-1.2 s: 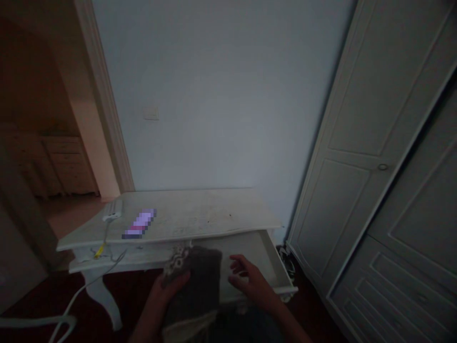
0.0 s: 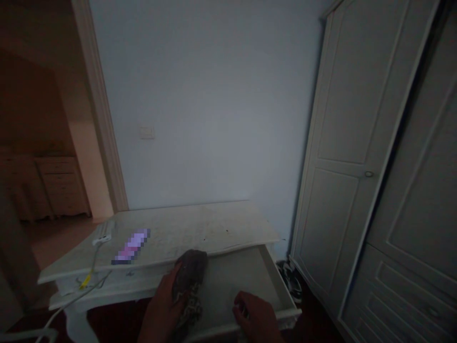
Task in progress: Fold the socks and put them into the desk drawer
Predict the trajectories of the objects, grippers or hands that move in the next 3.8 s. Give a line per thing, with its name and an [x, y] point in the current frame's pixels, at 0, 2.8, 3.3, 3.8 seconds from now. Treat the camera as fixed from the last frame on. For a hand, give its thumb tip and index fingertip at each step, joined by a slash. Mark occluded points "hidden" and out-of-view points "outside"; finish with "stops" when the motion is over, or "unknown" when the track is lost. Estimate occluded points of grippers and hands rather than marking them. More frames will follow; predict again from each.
gray cloth with cream patterned trim: [188, 288] [186, 308] [183, 298] [180, 324]
left hand: [183, 289]/[180, 264] [188, 291]/[183, 281] [190, 269]/[187, 264] [177, 308]/[179, 297]
right hand: [237, 310]/[235, 306] [238, 302]/[237, 308] [237, 302]/[237, 309] [232, 306]/[236, 316]

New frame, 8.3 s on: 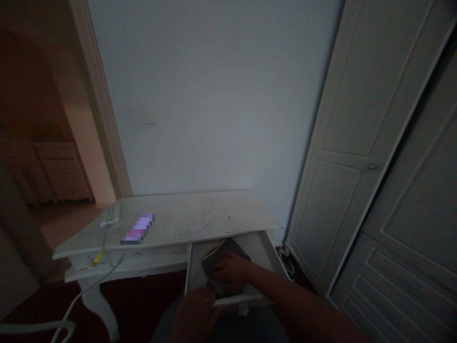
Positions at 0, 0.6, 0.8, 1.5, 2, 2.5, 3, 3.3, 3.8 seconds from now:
gray cloth with cream patterned trim: [225, 265] [218, 253] [205, 257] [239, 253] [222, 273] [222, 254] [237, 267] [232, 253] [224, 272]
right hand: [225, 288]/[212, 279] [213, 255]/[218, 245] [199, 264]/[200, 248] [234, 246]/[238, 235] [232, 292]/[219, 271] [214, 255]/[219, 238] [244, 278]/[235, 257] [222, 252]/[228, 234] [231, 288]/[220, 272]

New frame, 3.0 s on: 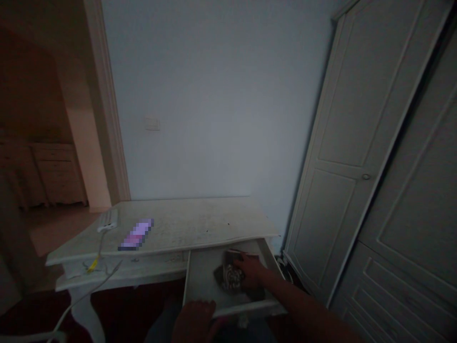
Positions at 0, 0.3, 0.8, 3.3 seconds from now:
gray cloth with cream patterned trim: [236, 276] [231, 262] [222, 282] [231, 286]
right hand: [242, 289]/[233, 266] [220, 261]/[226, 242] [229, 300]/[218, 281] [238, 265]/[242, 264]

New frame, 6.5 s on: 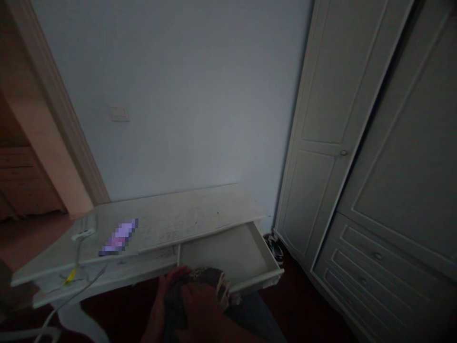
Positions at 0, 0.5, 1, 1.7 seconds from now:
gray cloth with cream patterned trim: [196, 296] [261, 274] [206, 293] [211, 291]
left hand: [167, 270]/[185, 269] [179, 272]/[195, 270] unknown
right hand: [171, 335]/[177, 299] [246, 295]/[243, 269] [196, 332]/[196, 318] [196, 322]/[195, 298]

